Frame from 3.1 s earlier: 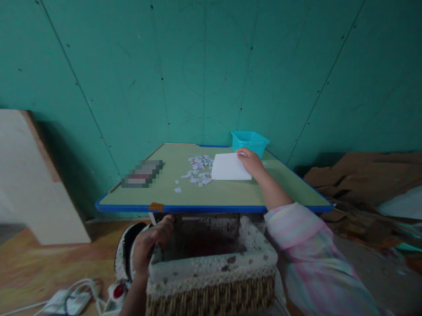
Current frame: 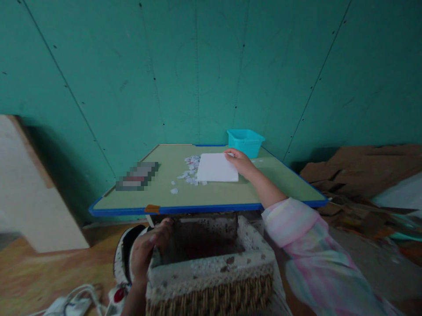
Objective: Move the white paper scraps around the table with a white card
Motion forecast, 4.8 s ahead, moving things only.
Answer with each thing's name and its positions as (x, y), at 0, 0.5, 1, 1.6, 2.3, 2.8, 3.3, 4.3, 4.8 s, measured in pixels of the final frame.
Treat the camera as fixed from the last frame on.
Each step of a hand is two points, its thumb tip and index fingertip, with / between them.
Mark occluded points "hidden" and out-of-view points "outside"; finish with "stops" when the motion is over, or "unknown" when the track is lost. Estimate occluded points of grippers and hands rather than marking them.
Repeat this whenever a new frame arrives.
white card: (218, 168) (223, 171) (225, 170) (220, 163) (223, 169) (221, 175) (218, 177) (218, 184) (218, 171)
pile of white paper scraps: (192, 171) (194, 170) (196, 170) (193, 170) (195, 169) (193, 170) (192, 168) (198, 164) (192, 167)
right hand: (226, 155)/(223, 155) (229, 155)/(227, 156) (230, 156)/(228, 157) (229, 153)/(225, 151) (229, 157)/(228, 157) (225, 160)/(224, 159) (222, 161)/(220, 160) (220, 167)/(218, 166) (225, 160)/(224, 159)

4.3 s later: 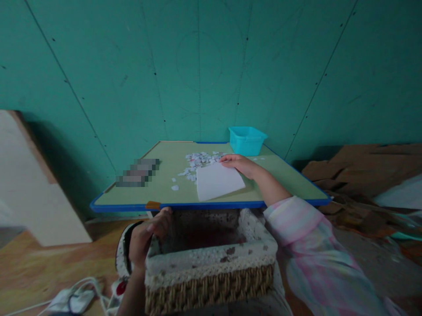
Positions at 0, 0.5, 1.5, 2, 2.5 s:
white card: (219, 181) (219, 169) (211, 185) (211, 185) (214, 161)
pile of white paper scraps: (198, 161) (193, 163) (204, 160) (205, 160) (192, 170)
right hand: (221, 165)/(219, 163) (226, 157)/(225, 157) (218, 174)/(218, 173) (218, 175)/(218, 174) (224, 151)/(226, 153)

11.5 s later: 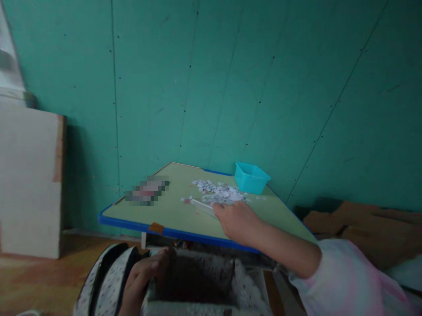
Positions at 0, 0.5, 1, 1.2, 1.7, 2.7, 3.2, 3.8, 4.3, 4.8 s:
white card: (204, 207) (211, 202) (209, 201) (207, 194) (208, 214) (195, 192) (199, 218) (226, 199) (219, 210) (218, 212)
fabric-lined wicker basket: (206, 286) (205, 287) (203, 291) (204, 289) (203, 293) (200, 302) (199, 305) (202, 296) (216, 301) (215, 302)
left hand: (163, 261)/(156, 284) (159, 260)/(153, 286) (158, 262)/(157, 290) (156, 261)/(157, 293) (160, 261)/(154, 293) (156, 261)/(151, 290) (153, 261)/(150, 287) (153, 247)/(149, 271) (172, 251)/(165, 277) (171, 249)/(163, 277)
right hand: (221, 215)/(215, 212) (224, 206)/(224, 205) (222, 206)/(222, 205) (216, 198)/(217, 198) (223, 220)/(221, 219) (209, 202)/(204, 197) (217, 226)/(214, 225) (233, 194)/(231, 191) (226, 202)/(224, 198) (225, 204)/(223, 198)

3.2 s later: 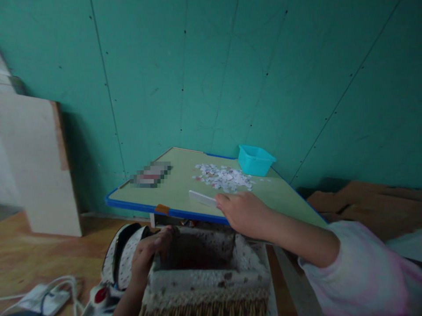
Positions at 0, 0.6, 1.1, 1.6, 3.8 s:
white card: (203, 198) (229, 181) (223, 191) (222, 193) (222, 196)
fabric-lined wicker basket: (206, 273) (209, 266) (222, 270) (221, 271) (223, 267)
left hand: (161, 237)/(161, 259) (159, 225)/(158, 246) (177, 229)/(174, 251) (176, 227)/(171, 250) (180, 233)/(176, 249)
right hand: (221, 206)/(218, 205) (237, 175)/(235, 173) (230, 184)/(227, 180) (229, 186)/(226, 180) (226, 190)/(229, 188)

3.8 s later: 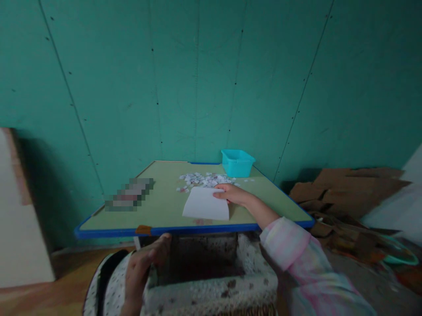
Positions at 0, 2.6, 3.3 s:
fabric-lined wicker basket: (210, 277) hidden (214, 289)

